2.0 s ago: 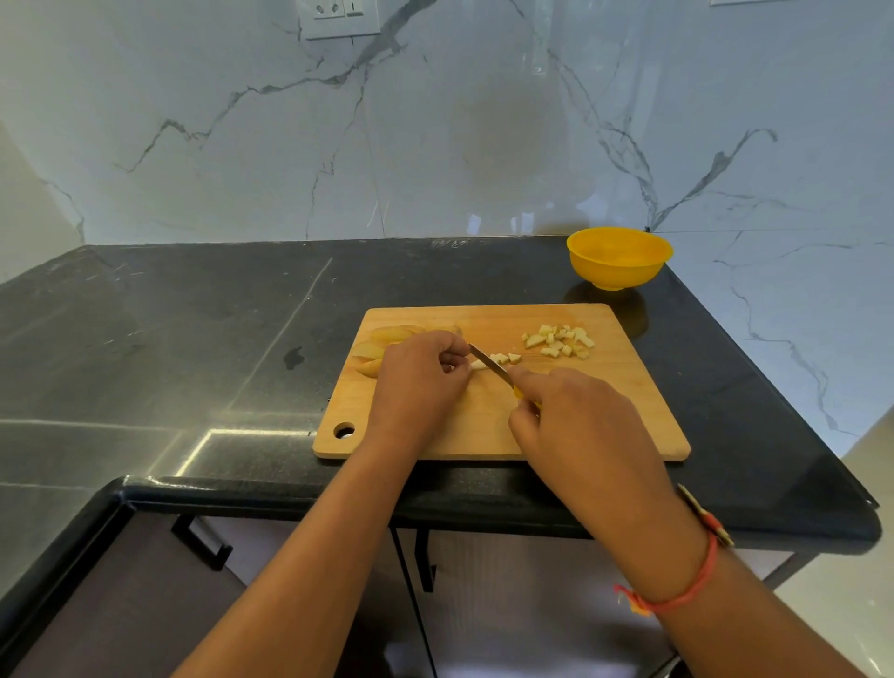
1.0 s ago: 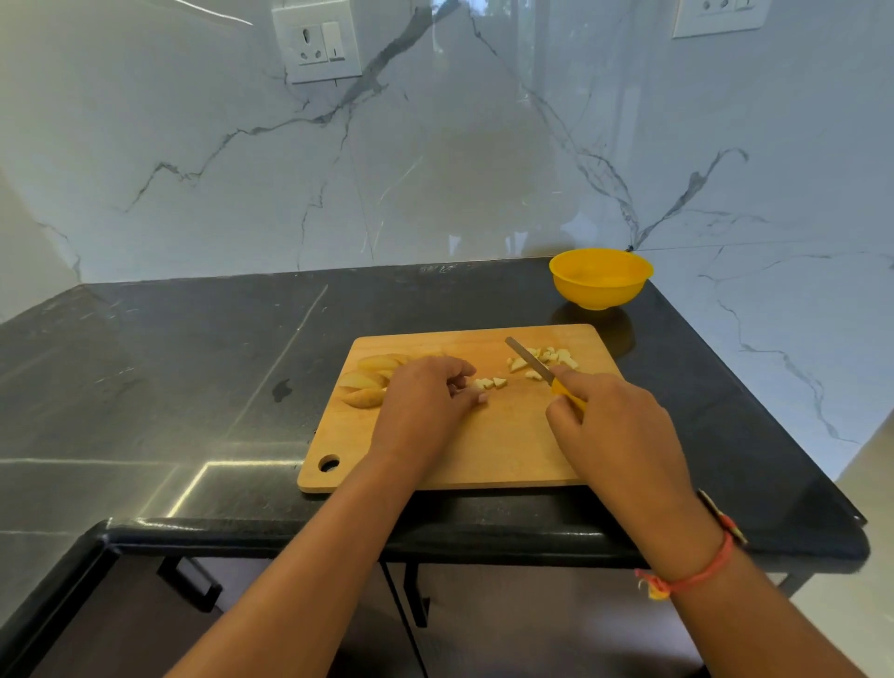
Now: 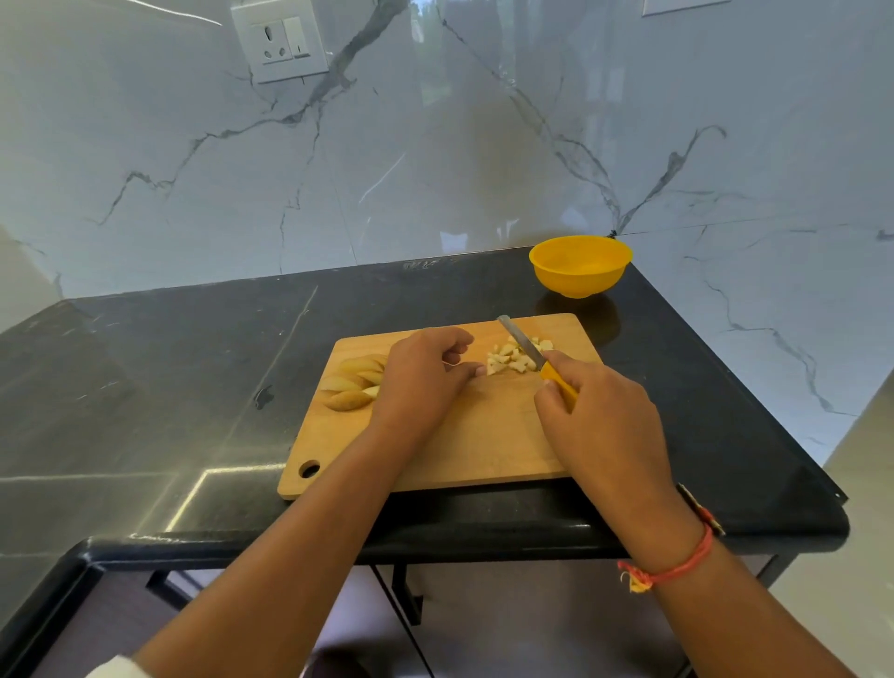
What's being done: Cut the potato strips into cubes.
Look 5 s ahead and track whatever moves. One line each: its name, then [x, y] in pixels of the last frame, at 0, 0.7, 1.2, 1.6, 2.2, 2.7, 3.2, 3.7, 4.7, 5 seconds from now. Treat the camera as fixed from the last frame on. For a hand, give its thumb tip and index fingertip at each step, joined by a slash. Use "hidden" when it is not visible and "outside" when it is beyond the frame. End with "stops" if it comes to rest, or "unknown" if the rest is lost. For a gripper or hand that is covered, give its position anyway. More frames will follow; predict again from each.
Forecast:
yellow-handled knife: [541, 362] [487, 382] [488, 382] [494, 381] [489, 384] [489, 397] [479, 396] [495, 415] [458, 395] [470, 410]
pale potato strip: [373, 391] [385, 392] [385, 396] [452, 391] [449, 384] [449, 384] [449, 385] [452, 384] [437, 386] [434, 386]
left hand: [475, 361]/[463, 335] [393, 388]/[387, 377] [400, 390]/[401, 383] [463, 389]/[453, 381] [459, 383]/[453, 375] [455, 382]/[453, 373] [456, 382]/[452, 373] [455, 381]/[453, 375] [443, 383]/[425, 361] [444, 382]/[423, 360]
right hand: [544, 370]/[545, 336] [496, 387]/[496, 354] [494, 387]/[496, 353] [498, 387]/[500, 353] [492, 390]/[489, 354] [490, 401]/[483, 360] [479, 396]/[468, 360] [504, 418]/[485, 376] [460, 406]/[452, 367] [490, 427]/[471, 381]

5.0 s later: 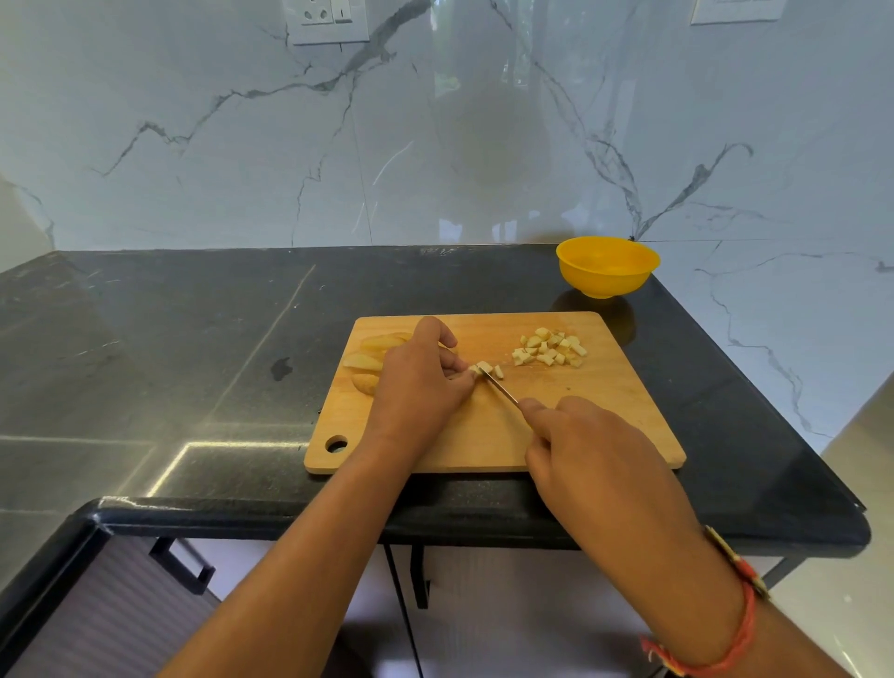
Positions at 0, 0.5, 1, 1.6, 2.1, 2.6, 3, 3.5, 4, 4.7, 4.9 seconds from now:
yellow-handled knife: [508, 397] [533, 375] [509, 380] [507, 386] [540, 375] [505, 375] [496, 373] [521, 380] [496, 380] [543, 384] [515, 395]
left hand: [475, 368]/[457, 344] [477, 366]/[467, 335] [481, 364]/[470, 354] [476, 369]/[465, 351] [471, 365]/[470, 343] [473, 364]/[470, 346] [475, 365]/[466, 346] [473, 365]/[462, 339] [469, 365]/[462, 342] [478, 359]/[475, 331] [438, 336]/[440, 309]
right hand: [530, 415]/[511, 368] [556, 396]/[540, 349] [512, 391]/[503, 348] [518, 395]/[499, 356] [563, 399]/[545, 352] [514, 389]/[503, 344] [513, 387]/[493, 349] [535, 396]/[518, 347] [504, 389]/[488, 353] [561, 403]/[542, 354] [526, 404]/[509, 360]

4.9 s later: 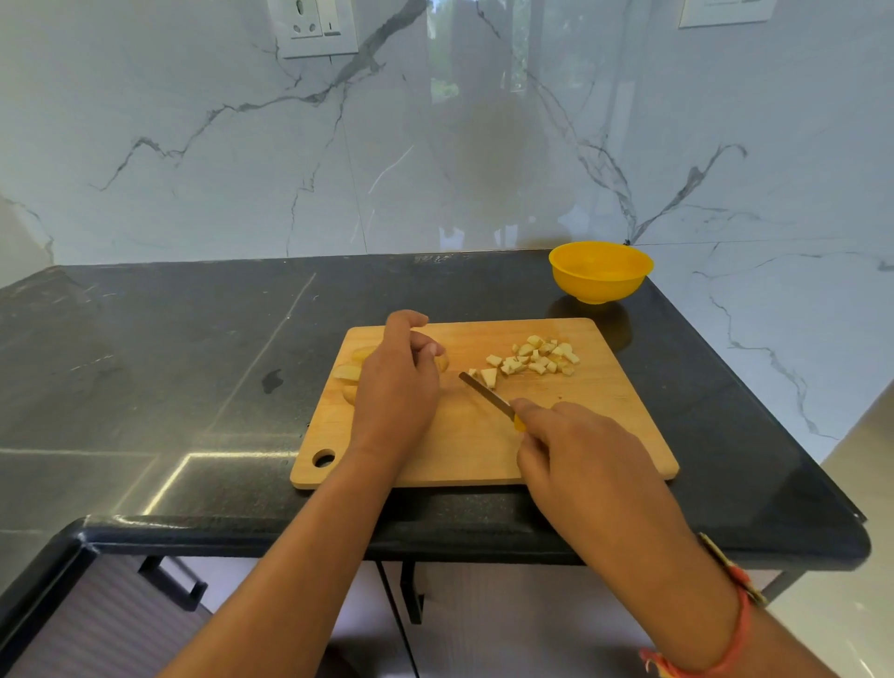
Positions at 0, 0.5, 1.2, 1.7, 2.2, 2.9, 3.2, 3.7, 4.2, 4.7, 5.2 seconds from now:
yellow-handled knife: [503, 407] [527, 377] [500, 384] [503, 387] [516, 380] [516, 379] [515, 381] [521, 394] [509, 393] [517, 408] [528, 378]
skin-on potato wedge: [349, 393] [349, 393] [355, 398] [358, 401] [465, 371] [471, 393] [476, 380] stops
left hand: [427, 347]/[428, 320] [435, 345]/[430, 327] [374, 348]/[394, 327] [371, 401]/[375, 387] [457, 360]/[457, 353] [469, 389]/[479, 373] [474, 376]/[470, 363] [474, 370]/[475, 364] [473, 371]/[474, 365] [474, 371]/[473, 366] [478, 371]/[468, 356]
right hand: [513, 416]/[496, 371] [542, 383]/[528, 352] [506, 390]/[500, 355] [513, 394]/[506, 362] [522, 388]/[519, 363] [520, 386]/[519, 356] [518, 386]/[517, 354] [524, 402]/[520, 368] [513, 396]/[508, 382] [536, 423]/[519, 386] [540, 394]/[534, 355]

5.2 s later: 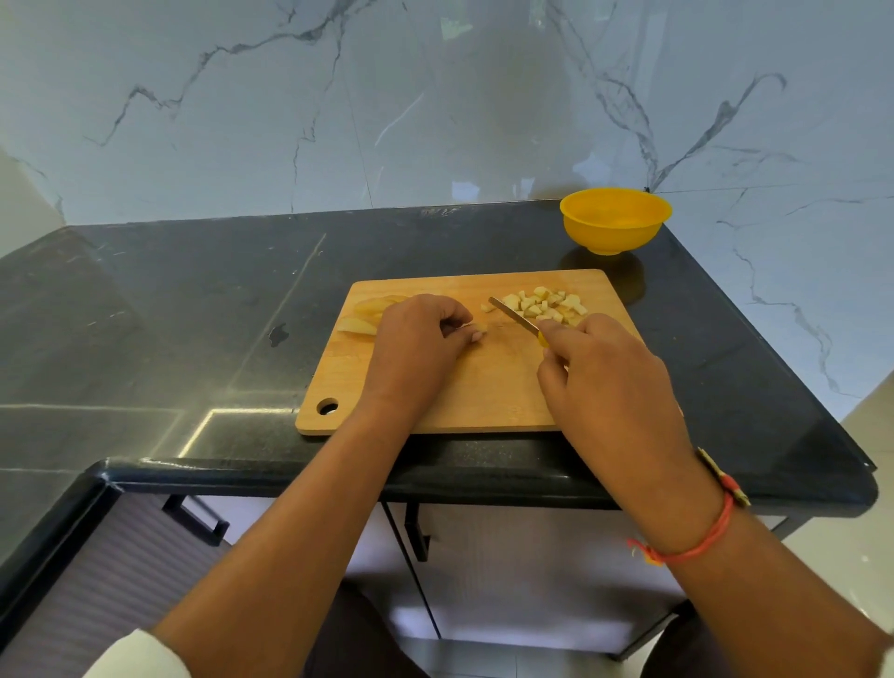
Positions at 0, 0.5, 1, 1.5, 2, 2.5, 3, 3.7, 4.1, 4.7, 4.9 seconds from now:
yellow-handled knife: [529, 327] [532, 345] [557, 341] [509, 340] [520, 357] [542, 338] [553, 344] [507, 334] [497, 343] [533, 339] [540, 335]
left hand: [480, 322]/[470, 307] [477, 323]/[474, 317] stops
right hand: [541, 342]/[536, 304] [544, 346]/[538, 363] [571, 343]/[563, 353] [513, 339]/[504, 330] [536, 379]/[519, 355] [550, 339]/[543, 321] [569, 343]/[553, 346] [512, 330]/[504, 303] [508, 348]/[493, 317] [549, 352]/[537, 307] [545, 341]/[541, 308]

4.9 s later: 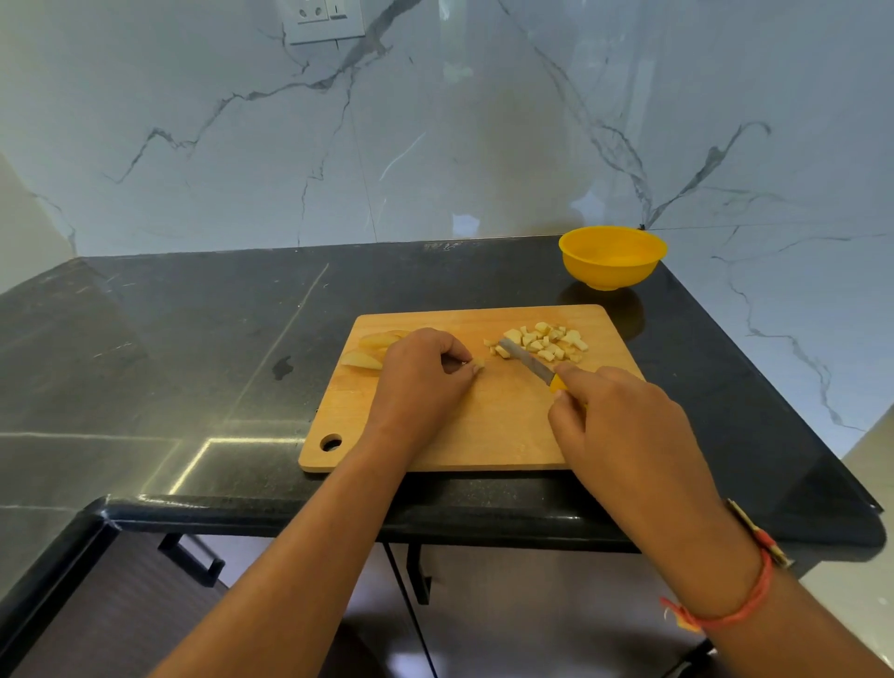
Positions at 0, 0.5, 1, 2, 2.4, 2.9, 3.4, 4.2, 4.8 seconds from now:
yellow-handled knife: [543, 373] [506, 373] [508, 389] [503, 377] [495, 380] [546, 373] [560, 363] [503, 369] [524, 374]
skin-on potato wedge: [476, 368] [475, 368] [475, 366] [471, 369] [472, 366] [488, 362] [520, 360] hidden hidden
long pale potato wedge: [362, 361] [362, 361] [362, 361] [362, 361] [362, 361] [362, 361] [362, 361] [351, 364] [460, 382]
left hand: [474, 360]/[472, 355] [474, 360]/[472, 361] [474, 360]/[474, 363] [472, 360]/[472, 361] [472, 358]/[473, 360] [475, 358]/[482, 350] [522, 353]/[509, 336] [373, 365]/[367, 349] [475, 391]/[460, 373]
right hand: [549, 380]/[544, 346] [513, 380]/[503, 349] [531, 408]/[509, 366] [509, 386]/[499, 354] [509, 394]/[493, 362] [560, 401]/[550, 362] [565, 367]/[564, 332] [509, 381]/[510, 345] [530, 384]/[530, 346]

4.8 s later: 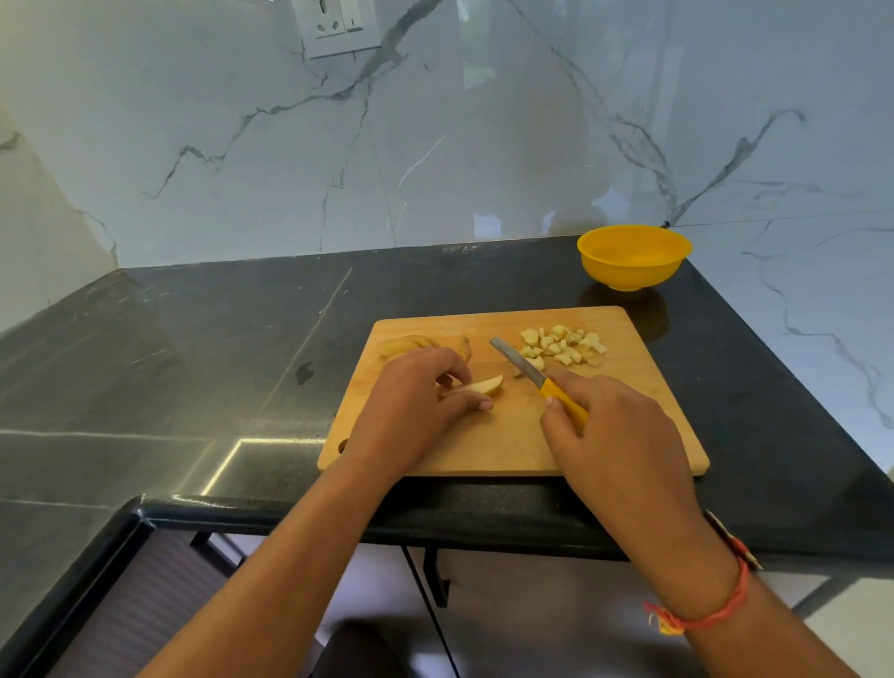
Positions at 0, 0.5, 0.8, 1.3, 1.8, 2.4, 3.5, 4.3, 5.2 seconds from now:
yellow-handled knife: [539, 380] [537, 387] [537, 388] [532, 396] [510, 385] [529, 388] [530, 389] [528, 389] [508, 384]
thin potato strip: hidden hidden hidden hidden hidden hidden [441, 351] [472, 379] [481, 377]
left hand: [491, 397]/[476, 379] [478, 384]/[491, 373] [487, 380]/[492, 365] [497, 378]/[494, 368] [492, 380]/[492, 378] [487, 375]/[487, 359] [438, 345]/[438, 333] [498, 380]/[493, 359] [491, 379]/[492, 377]
right hand: [546, 391]/[546, 352] [539, 397]/[538, 359] [540, 401]/[538, 361] [538, 414]/[529, 370] [522, 402]/[511, 360] [531, 401]/[530, 360] [527, 405]/[528, 364] [527, 407]/[526, 370] [523, 401]/[508, 366]

